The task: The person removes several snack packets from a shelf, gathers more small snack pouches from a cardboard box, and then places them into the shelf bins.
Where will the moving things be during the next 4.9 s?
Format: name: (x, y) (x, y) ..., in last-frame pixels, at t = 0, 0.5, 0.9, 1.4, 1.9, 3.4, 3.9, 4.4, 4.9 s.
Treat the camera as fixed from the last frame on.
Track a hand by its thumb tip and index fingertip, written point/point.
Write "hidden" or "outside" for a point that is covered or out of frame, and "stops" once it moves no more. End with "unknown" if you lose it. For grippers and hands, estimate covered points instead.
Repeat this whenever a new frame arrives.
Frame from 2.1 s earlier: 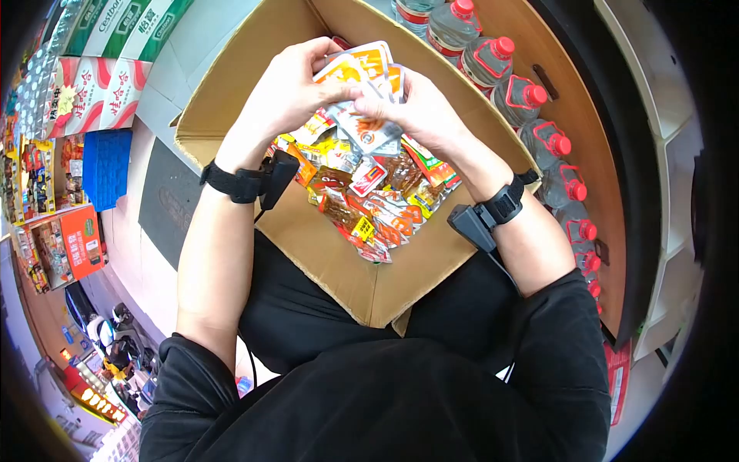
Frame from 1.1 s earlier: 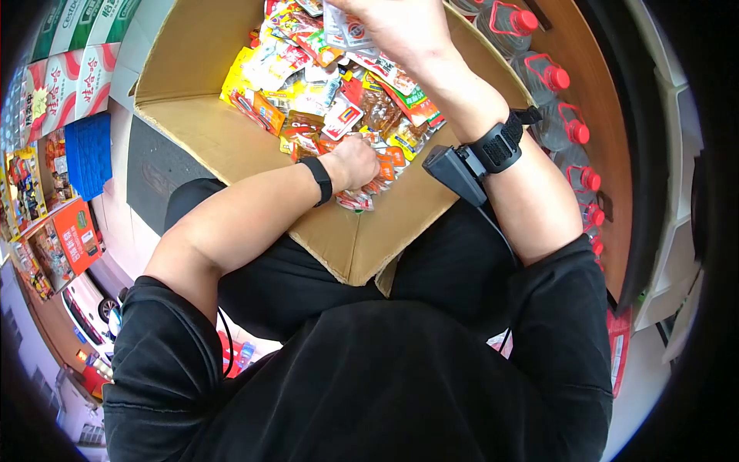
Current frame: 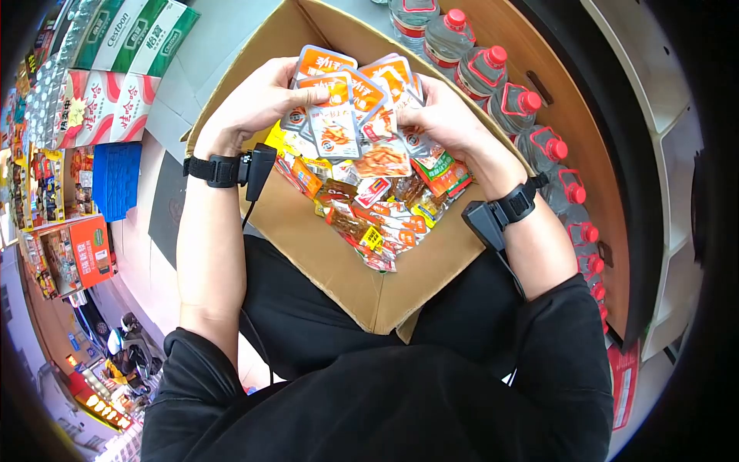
bunch of orange and white snack pouches: (387, 104) (401, 84) (393, 94) (363, 104) (408, 80) (386, 94) (386, 105) (388, 96) (392, 119)
left hand: (334, 96)/(334, 84) (307, 78)/(300, 58) (316, 78)/(306, 58) (361, 80)/(352, 71) (334, 58)/(334, 43) (368, 85)/(360, 65) (377, 76)/(351, 43) (402, 73)/(374, 38) (387, 114)/(402, 35)
right hand: (392, 116)/(384, 91) (389, 92)/(396, 67) (381, 103)/(385, 83) (371, 89)/(360, 83) (398, 72)/(399, 54) (383, 91)/(370, 73) (368, 108)/(363, 86) (377, 105)/(367, 78) (412, 100)/(346, 107)

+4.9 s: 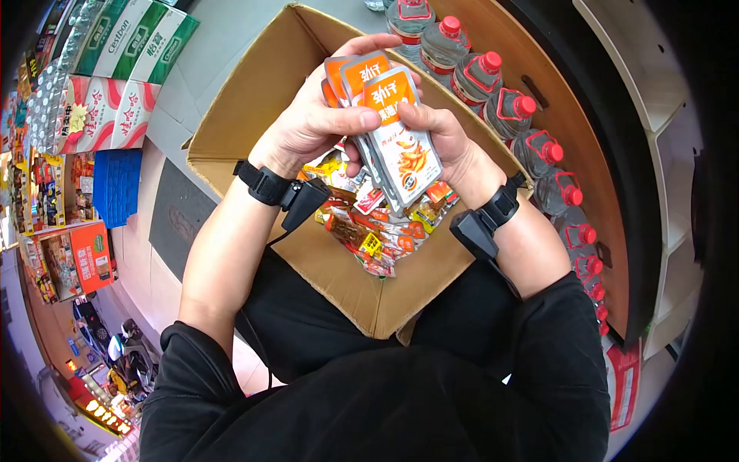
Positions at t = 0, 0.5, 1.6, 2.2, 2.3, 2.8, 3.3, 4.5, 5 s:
bunch of orange and white snack pouches: (387, 127) (383, 130) (423, 136) (420, 130) (423, 128) (420, 118) (385, 109) (406, 94) (410, 96)
left hand: (380, 123)/(396, 44) (389, 137)/(394, 68) (407, 242)/(410, 238) (388, 199)/(397, 179) (381, 178)/(388, 147) (341, 142)/(341, 123) (341, 104)/(330, 80) (358, 168)/(353, 158) (378, 187)/(379, 177)
right hand: (406, 108)/(343, 115) (408, 98)/(350, 101) (427, 92)/(414, 55) (424, 88)/(413, 53) (428, 88)/(413, 55) (417, 85)/(403, 67) (378, 112)/(365, 89) (391, 94)/(392, 70) (395, 96)/(395, 72)

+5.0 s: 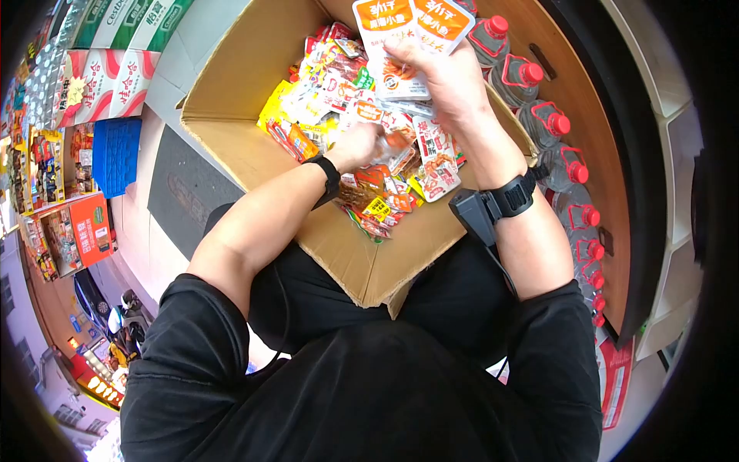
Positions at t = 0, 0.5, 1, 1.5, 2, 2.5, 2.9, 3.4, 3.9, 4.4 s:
bunch of orange and white snack pouches: (408, 46) (414, 46) (421, 46) (408, 77) (408, 76) (409, 75) (415, 77) (413, 84) (405, 85) (407, 91)
left hand: (376, 149)/(378, 139) (373, 142)/(368, 132) (299, 20)/(295, 6) (364, 45)/(367, 34) (386, 36)/(375, 30) (375, 200)/(369, 198) (343, 193)/(339, 192) (371, 184)/(379, 170) (381, 201)/(382, 190) (380, 208)/(387, 202)

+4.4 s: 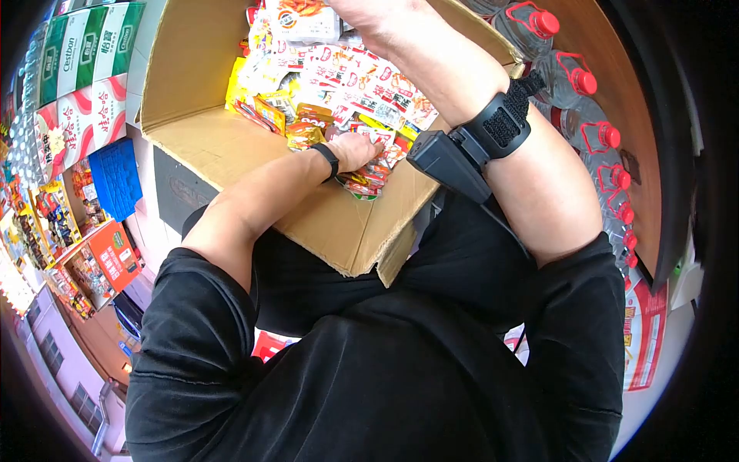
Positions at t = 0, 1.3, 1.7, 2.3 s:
bunch of orange and white snack pouches: (304, 18) (259, 13) (255, 6) (263, 16)
left hand: (367, 161)/(374, 152) (210, 33)/(220, 2) (215, 21)/outside (246, 13)/(226, 5)

